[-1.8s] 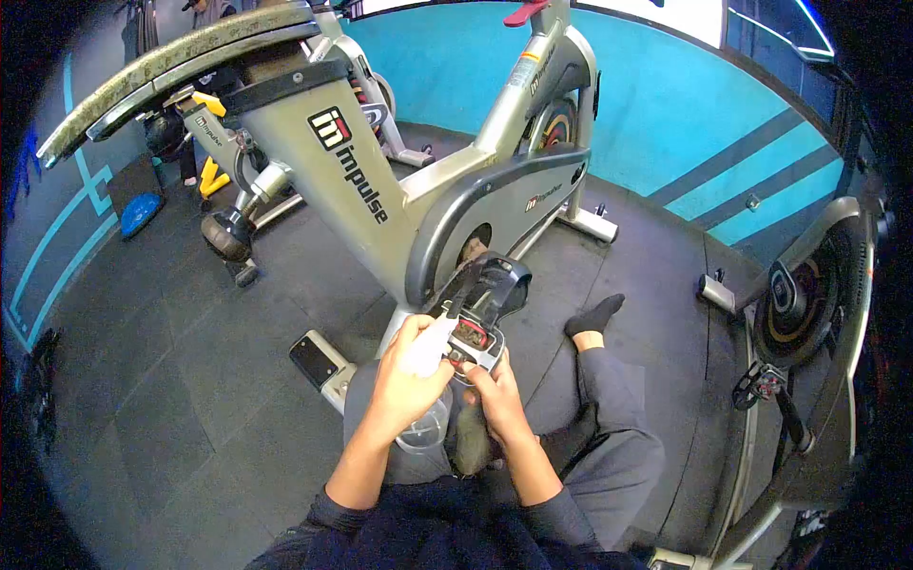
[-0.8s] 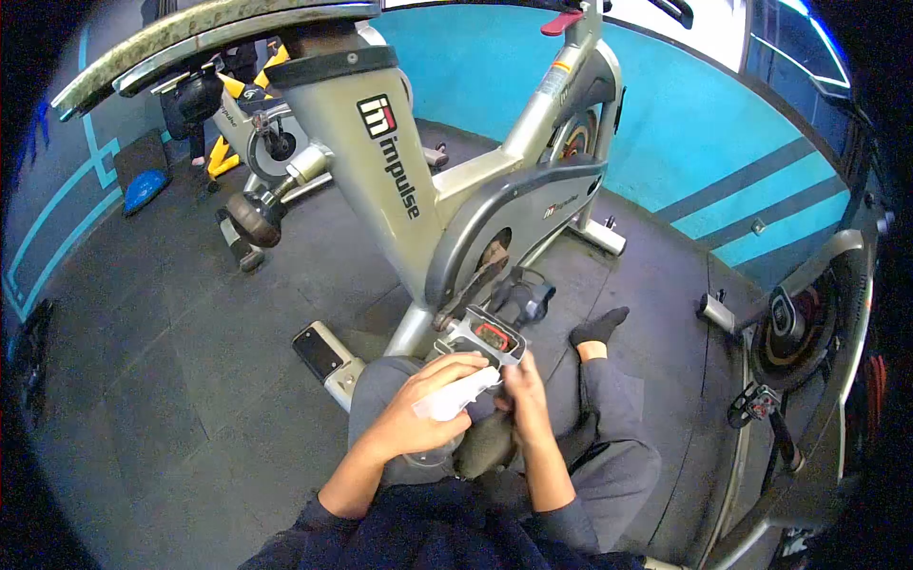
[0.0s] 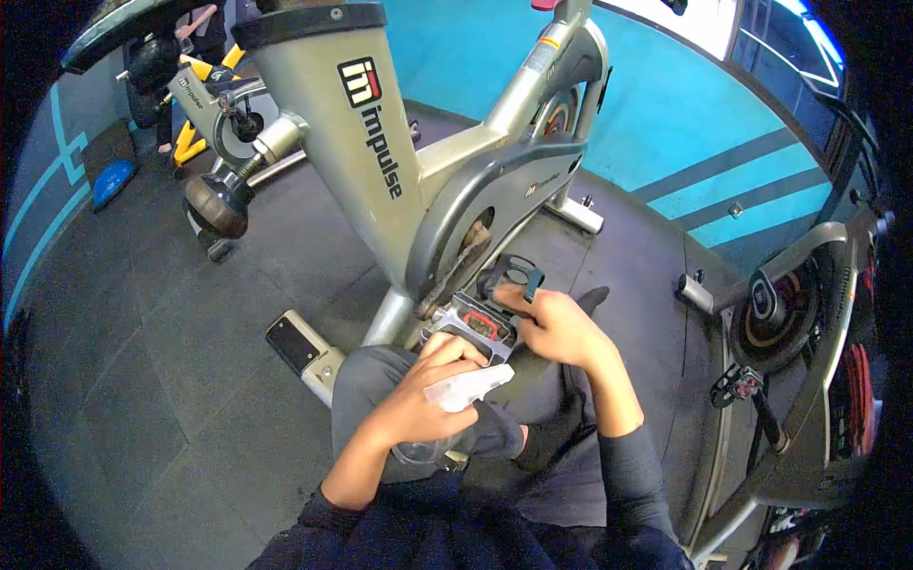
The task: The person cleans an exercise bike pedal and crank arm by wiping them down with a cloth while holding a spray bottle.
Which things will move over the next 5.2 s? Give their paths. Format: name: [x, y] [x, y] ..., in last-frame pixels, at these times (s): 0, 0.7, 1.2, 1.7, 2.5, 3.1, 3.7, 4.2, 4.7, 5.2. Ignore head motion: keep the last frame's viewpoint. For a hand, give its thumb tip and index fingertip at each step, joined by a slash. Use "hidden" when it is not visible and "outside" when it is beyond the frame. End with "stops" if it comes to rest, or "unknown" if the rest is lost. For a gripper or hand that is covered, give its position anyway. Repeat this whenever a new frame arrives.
olive-gray cleaning cloth: [528, 370] [523, 367] [528, 385] [528, 387] [530, 377] [525, 380] [520, 392] [522, 399] [525, 403] [518, 399]
right hand: [526, 323]/[502, 293] [508, 303]/[492, 290] [520, 321]/[512, 317] [512, 315]/[500, 308] [521, 309]/[521, 304] [511, 306]/[508, 297] [509, 306]/[515, 302] [543, 341]/[537, 325] [555, 345]/[554, 316] [530, 324]/[521, 293]

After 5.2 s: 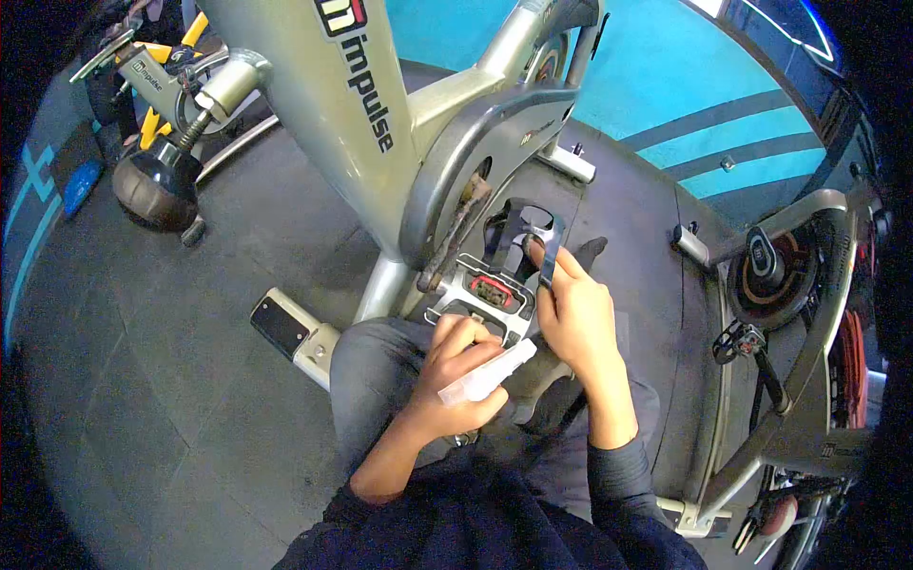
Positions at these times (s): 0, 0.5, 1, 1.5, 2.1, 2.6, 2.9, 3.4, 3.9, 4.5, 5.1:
olive-gray cleaning cloth: [539, 373] [565, 406] [538, 268] [531, 291] [538, 389] [539, 275] [479, 255] [536, 393] [543, 343] [549, 332] [558, 345]
right hand: [547, 289]/[536, 254] [609, 333]/[606, 295] [558, 322]/[527, 278] [548, 340]/[514, 297] [525, 315]/[482, 264] [578, 338]/[525, 287] [532, 309]/[488, 262] [532, 295]/[490, 245] [536, 210]/[514, 191] [571, 254]/[536, 216] [562, 251]/[531, 205]

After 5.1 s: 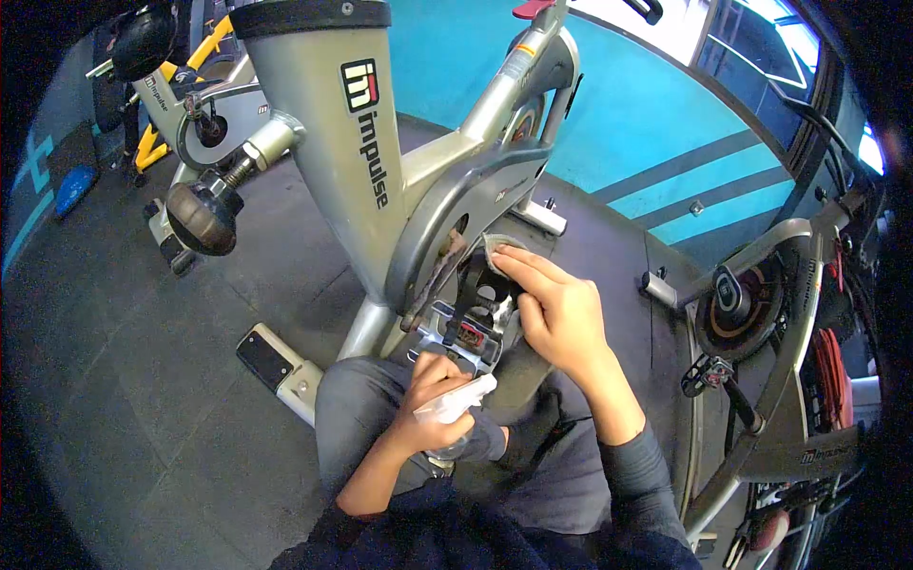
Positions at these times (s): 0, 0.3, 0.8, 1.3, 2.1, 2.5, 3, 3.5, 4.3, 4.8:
clear spray bottle with white trigger head: [449, 409] [447, 409] [448, 414] [449, 413] [448, 409] [443, 412] [459, 460] [423, 485] [427, 469] [425, 466]
olive-gray cleaning cloth: [522, 373] [523, 374] [515, 390] [515, 399] [520, 359] [514, 383] [500, 432] [439, 364] [456, 403] [445, 404]
silver and red bike pedal with black toe cage: [471, 322] [470, 321] [457, 329] [469, 324] [469, 328] [464, 338] [446, 355] [436, 373] [450, 361] [449, 361]
left hand: [467, 410]/[485, 380] [467, 410]/[483, 385] [466, 415]/[478, 390] [467, 408]/[475, 392] [463, 412]/[475, 386] [461, 417]/[471, 392] [477, 458]/[483, 445] [445, 475]/[450, 449] [444, 469]/[453, 453] [446, 464]/[451, 452]
right hand: [525, 295]/[500, 258] [553, 317]/[530, 273] [528, 360]/[508, 325] [538, 330]/[525, 273] [504, 271]/[470, 257] [513, 297]/[491, 266] [474, 345]/[471, 307] [432, 410]/[448, 358] [474, 433]/[450, 409] [474, 426]/[457, 406]

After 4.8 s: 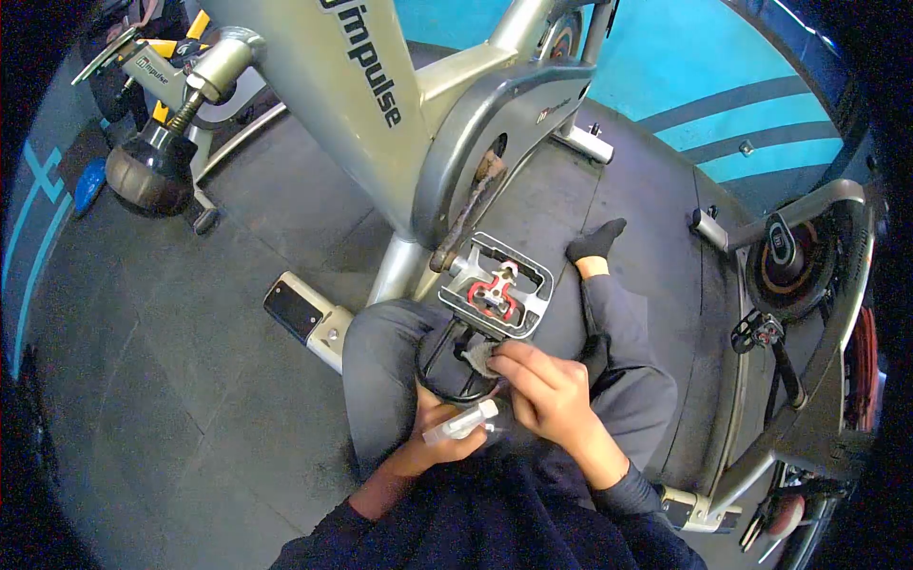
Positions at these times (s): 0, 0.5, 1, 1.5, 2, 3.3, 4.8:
olive-gray cleaning cloth: [482, 359] [482, 366] [469, 352] [477, 362] [473, 345] [449, 351] [448, 341]
left hand: [483, 422]/[489, 409] [485, 419]/[499, 394] [485, 422]/[487, 414] [488, 420]/[479, 377] [493, 420]/[494, 387] [496, 416]/[490, 385] [494, 414]/[490, 372]
right hand: [516, 385]/[497, 362] [506, 402]/[485, 376] [490, 385]/[479, 359] [466, 415]/[468, 371] [465, 407]/[481, 353] [459, 401]/[451, 366] [444, 405]/[453, 352]

